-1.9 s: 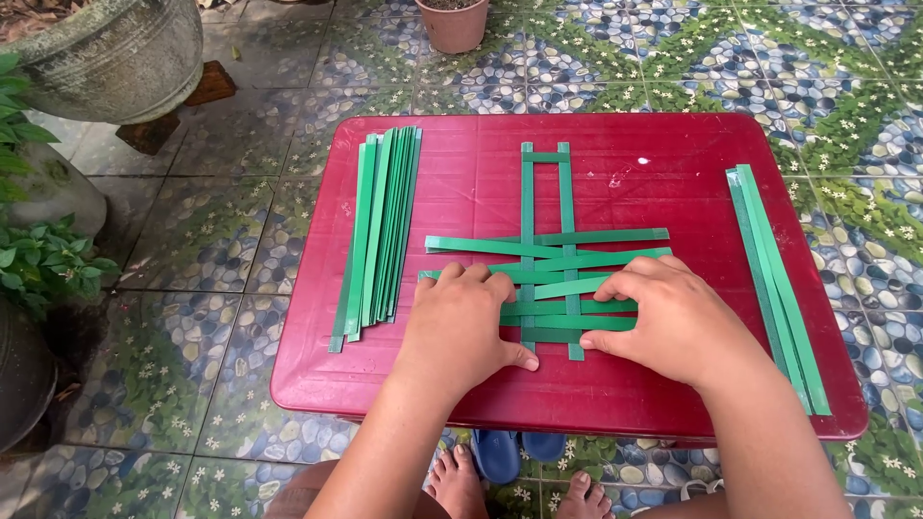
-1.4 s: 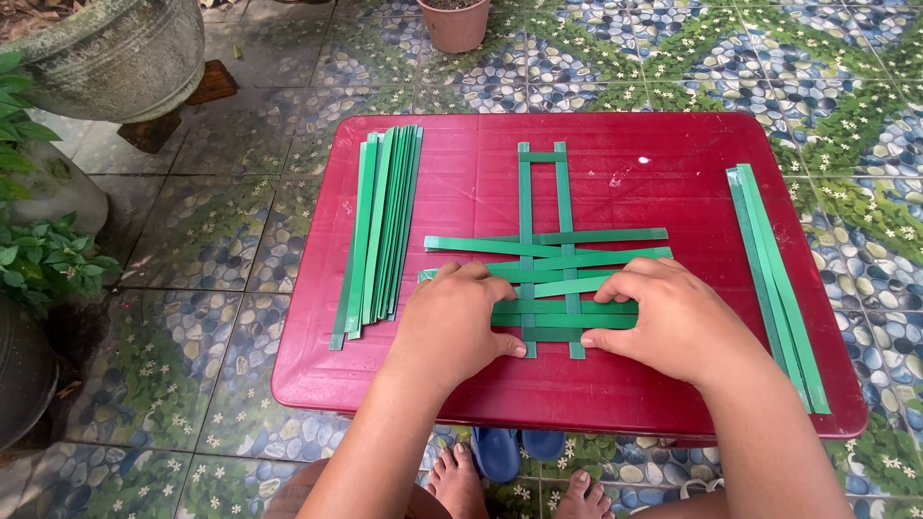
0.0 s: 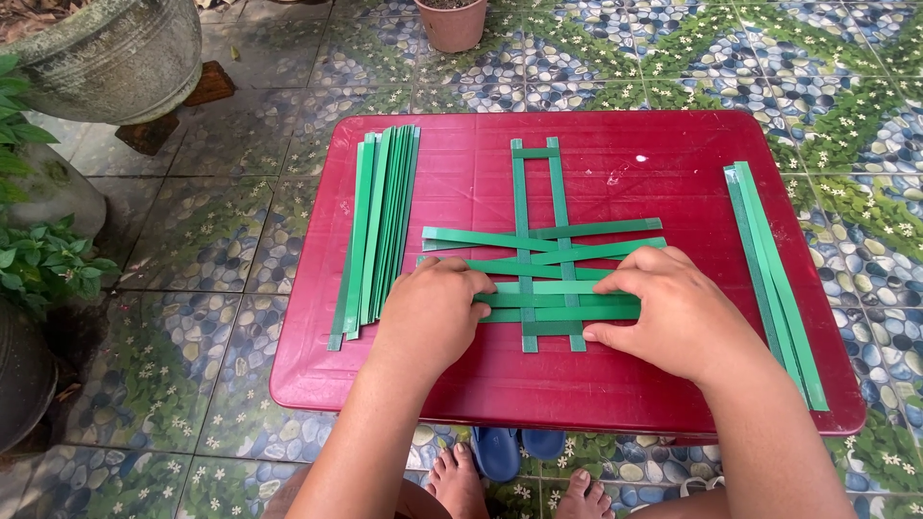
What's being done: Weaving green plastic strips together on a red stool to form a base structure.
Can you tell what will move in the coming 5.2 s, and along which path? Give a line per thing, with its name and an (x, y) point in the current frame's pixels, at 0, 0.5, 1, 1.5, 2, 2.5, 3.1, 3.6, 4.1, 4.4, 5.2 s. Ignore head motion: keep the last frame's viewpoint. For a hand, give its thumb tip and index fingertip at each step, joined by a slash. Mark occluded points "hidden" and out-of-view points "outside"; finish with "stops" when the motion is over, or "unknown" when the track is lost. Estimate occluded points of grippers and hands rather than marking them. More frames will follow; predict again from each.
left hand: (481, 308)/(487, 292) (444, 286)/(445, 265) (431, 297)/(415, 295) (428, 298)/(418, 287) (428, 293)/(418, 281) (428, 294)/(418, 280) (421, 294)/(415, 263) (428, 293)/(427, 265) (428, 293)/(431, 263) stops
right hand: (589, 335)/(599, 296) (611, 303)/(615, 284) (647, 286)/(666, 273) (660, 292)/(666, 284) (660, 278)/(666, 285) (655, 290)/(667, 297) (660, 287)/(654, 289) (655, 279)/(662, 265) (628, 285)/(629, 264) (623, 290)/(625, 267) (659, 286)/(657, 266)

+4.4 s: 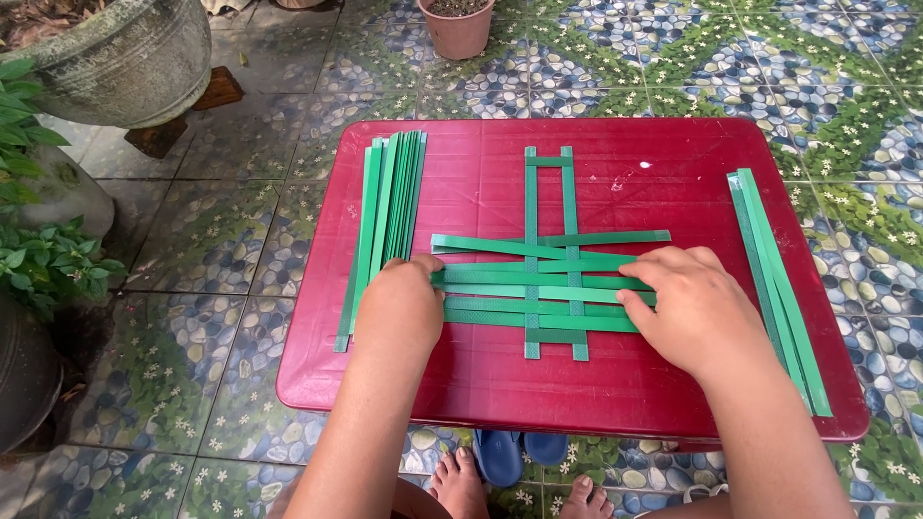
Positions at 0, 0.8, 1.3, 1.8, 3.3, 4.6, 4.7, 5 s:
left hand: (434, 296)/(439, 265) (434, 296)/(437, 261) (436, 301)/(431, 288) (416, 300)/(440, 299) (429, 313)/(437, 298) (426, 313)/(431, 282) stops
right hand: (626, 293)/(627, 270) (661, 290)/(659, 270) (657, 328)/(672, 301) (658, 319)/(667, 305) (692, 315)/(678, 305) (672, 299)/(676, 305) (671, 298)/(676, 304) (676, 297)/(667, 294)

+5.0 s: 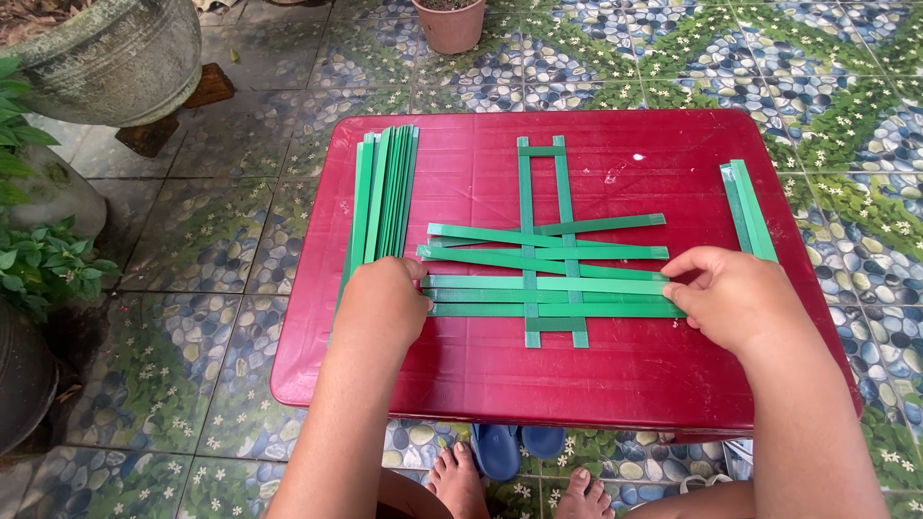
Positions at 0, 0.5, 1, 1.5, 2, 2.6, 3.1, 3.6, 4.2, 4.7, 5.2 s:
left hand: (420, 305)/(426, 281) (419, 305)/(422, 302) (417, 305)/(427, 297) (418, 306)/(423, 303) (418, 307)/(425, 301) (413, 303)/(425, 281) (407, 305)/(426, 279) (437, 298)/(427, 303) (505, 302)/(485, 245) (536, 341)/(513, 268) (535, 341)/(512, 274)
right hand: (670, 286)/(662, 283) (668, 277)/(660, 273) (663, 280)/(659, 280) (662, 284)/(655, 272) (662, 287)/(654, 277) (664, 272)/(660, 269) (667, 278)/(666, 282) (674, 283)/(665, 290) (618, 275)/(620, 256) (566, 335)/(585, 275) (565, 337)/(578, 272)

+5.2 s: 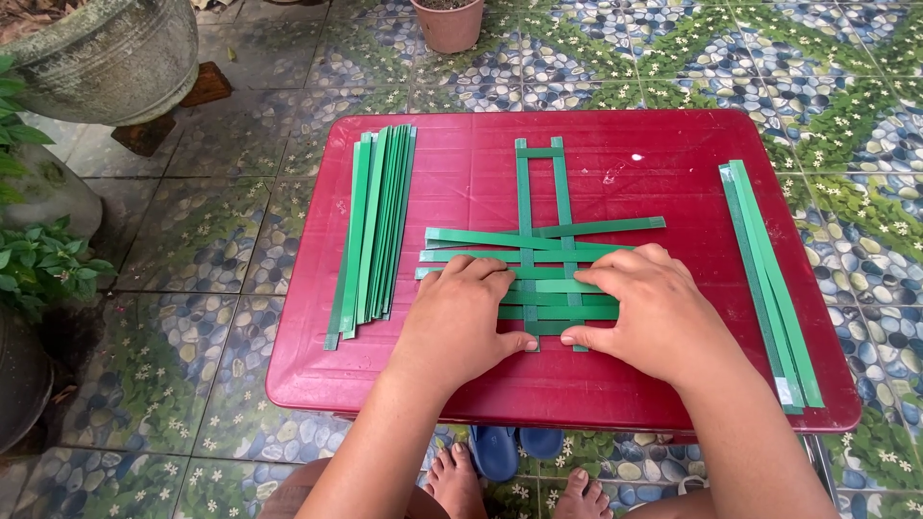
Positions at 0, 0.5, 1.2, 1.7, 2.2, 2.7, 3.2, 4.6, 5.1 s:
left hand: (535, 344)/(512, 277) (539, 341)/(506, 258) (547, 319)/(504, 248) (540, 315)/(500, 258) (539, 306)/(497, 236) (537, 302)/(495, 242) (537, 306)/(495, 241) (538, 304)/(496, 241) (498, 265)/(466, 223)
right hand: (565, 340)/(578, 274) (561, 338)/(582, 269) (561, 339)/(586, 255) (561, 339)/(583, 261) (561, 338)/(588, 241) (562, 335)/(590, 242) (561, 336)/(591, 244) (560, 336)/(594, 245) (600, 279)/(617, 220)

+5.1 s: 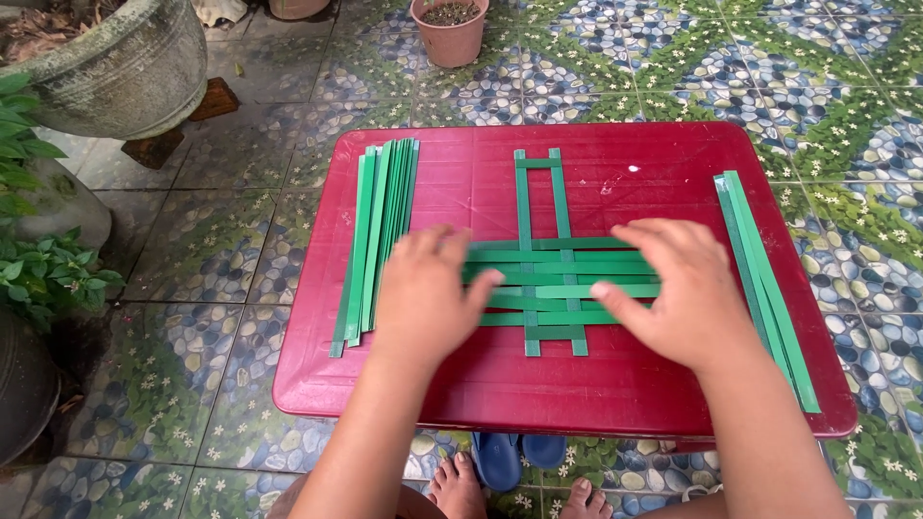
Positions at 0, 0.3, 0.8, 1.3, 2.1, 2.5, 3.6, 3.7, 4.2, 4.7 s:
dark green plastic strip: hidden hidden (386, 223) (373, 221) (636, 256) (659, 251) (438, 204) (436, 208) (441, 212) (483, 221)
light green plastic strip: hidden hidden (388, 223) (376, 221) (642, 262) (665, 258) (640, 362) (640, 365) (648, 361) (649, 354)
left hand: (497, 273)/(465, 232) (392, 280)/(363, 269) (359, 284)/(367, 279) (370, 260)/(355, 263) (555, 312)/(552, 314) (538, 299)/(540, 301) (332, 195)/(348, 196) (329, 195)/(346, 194) (337, 192)/(354, 191) (393, 190)/(400, 197)
right hand: (596, 286)/(613, 228) (654, 246)/(662, 218) (648, 252)/(652, 225) (643, 258)/(644, 231) (646, 247)/(616, 243) (723, 213)/(662, 223) (560, 329)/(553, 297) (562, 334)/(559, 307) (571, 345)/(571, 329) (567, 341)/(568, 330)

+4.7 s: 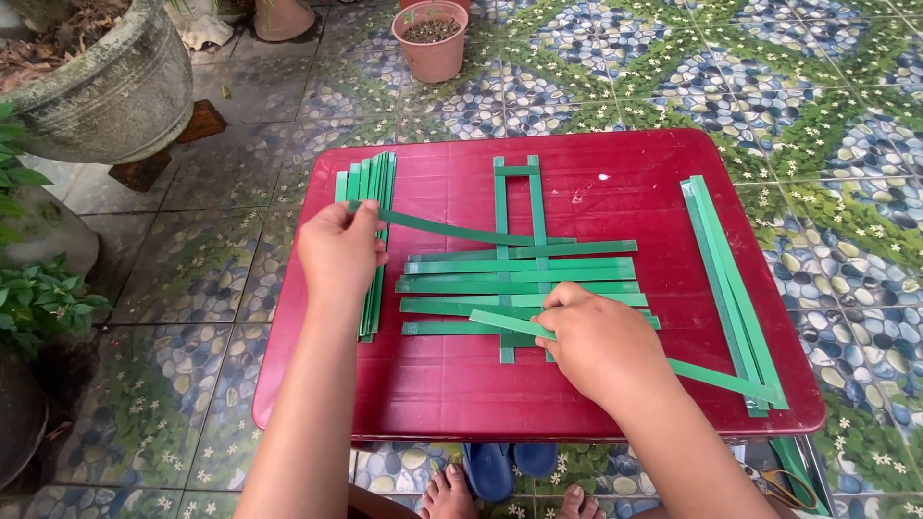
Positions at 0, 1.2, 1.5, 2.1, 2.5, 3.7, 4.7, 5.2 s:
dark green plastic strip: (459, 232) (524, 251) (520, 243) (510, 244) stops
light green plastic strip: (625, 356) (632, 359) (632, 360) (618, 328) (756, 255) (585, 222) (527, 231) (530, 235)
left hand: (369, 205)/(377, 211) (543, 297)/(513, 258) (540, 297)/(514, 255) (490, 269)/(505, 266) (566, 334)/(562, 307) (603, 385)/(586, 302) stops
right hand: (545, 346)/(547, 335) (553, 354)/(551, 342) (553, 353)/(549, 342) (570, 319)/(570, 307) (876, 285)/(859, 219) (692, 197)/(677, 200) (507, 271)/(517, 233) (505, 278)/(518, 237)

